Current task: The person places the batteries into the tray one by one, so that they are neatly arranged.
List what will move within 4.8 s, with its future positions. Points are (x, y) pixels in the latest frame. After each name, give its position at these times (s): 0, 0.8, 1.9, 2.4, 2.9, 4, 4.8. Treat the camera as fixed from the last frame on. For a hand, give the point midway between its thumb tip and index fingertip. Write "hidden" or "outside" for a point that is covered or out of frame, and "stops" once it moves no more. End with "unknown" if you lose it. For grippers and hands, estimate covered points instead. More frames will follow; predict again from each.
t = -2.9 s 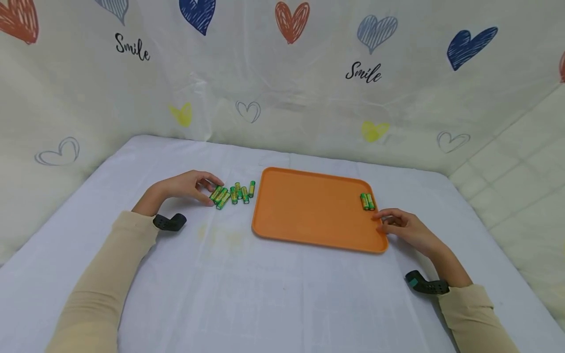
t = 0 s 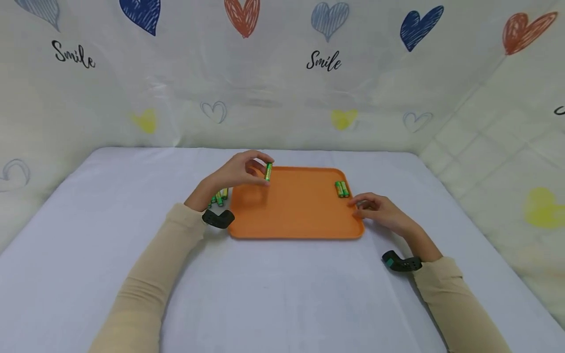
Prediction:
green and yellow battery: (268, 172) (293, 175) (322, 183) (327, 182) (331, 185) (335, 189) (333, 190)
left hand: (278, 174) (303, 178) (333, 186) (338, 185) (343, 188) stops

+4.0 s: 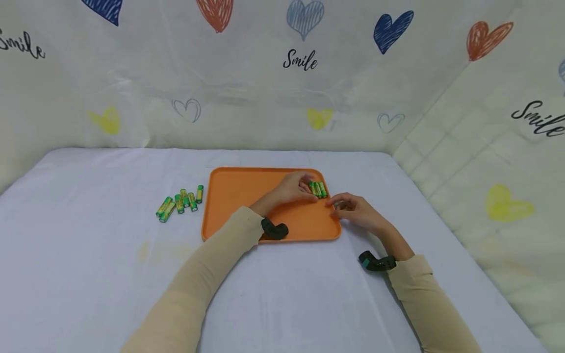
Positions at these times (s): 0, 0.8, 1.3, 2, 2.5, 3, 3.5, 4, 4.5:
left hand: (324, 188) (322, 187) (316, 184) (309, 182) (295, 184) (277, 186) (251, 183) (220, 187) (191, 193)

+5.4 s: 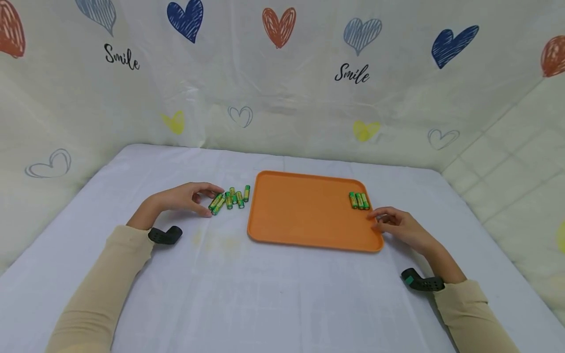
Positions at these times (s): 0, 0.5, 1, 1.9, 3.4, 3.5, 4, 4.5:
green and yellow battery: (215, 201) (214, 202) (213, 197) (233, 185) (297, 185) (301, 185) (318, 187) (331, 187)
left hand: (223, 204) (222, 205) (220, 200) (241, 188) (305, 188) (309, 189) (327, 190) (340, 189)

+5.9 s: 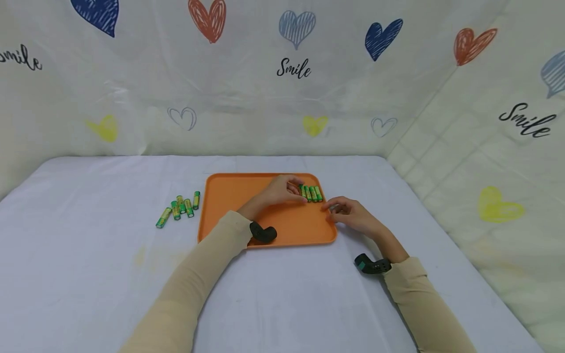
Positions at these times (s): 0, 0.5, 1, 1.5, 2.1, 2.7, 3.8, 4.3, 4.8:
left hand: (314, 193) (313, 193) (312, 192) (307, 191) (294, 187) (272, 183) (210, 198) (182, 208) (167, 217)

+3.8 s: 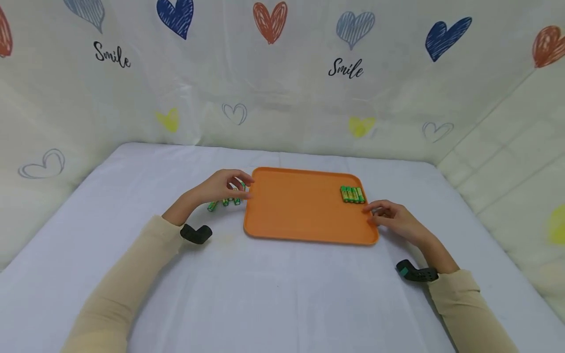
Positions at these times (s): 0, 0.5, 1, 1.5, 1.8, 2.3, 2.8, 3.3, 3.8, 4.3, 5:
green and yellow battery: (214, 205) (214, 205) (214, 205) (212, 204) (212, 200) (221, 195) (235, 193) (255, 192) (279, 190) (297, 185) (322, 183)
left hand: (258, 190) (233, 197) (219, 204) (220, 205) (220, 202) (229, 197) (243, 196) (265, 194) (288, 192) (306, 188) (331, 185)

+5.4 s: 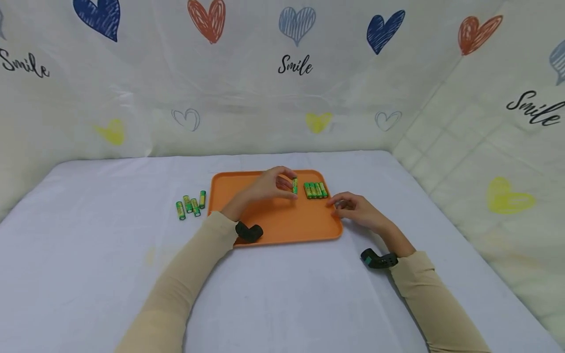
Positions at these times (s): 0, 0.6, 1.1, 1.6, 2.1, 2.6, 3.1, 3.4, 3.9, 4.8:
left hand: (304, 188) (313, 188) (313, 191) (311, 188) (305, 190) (294, 187) (280, 184) (271, 184) (244, 182) (199, 194)

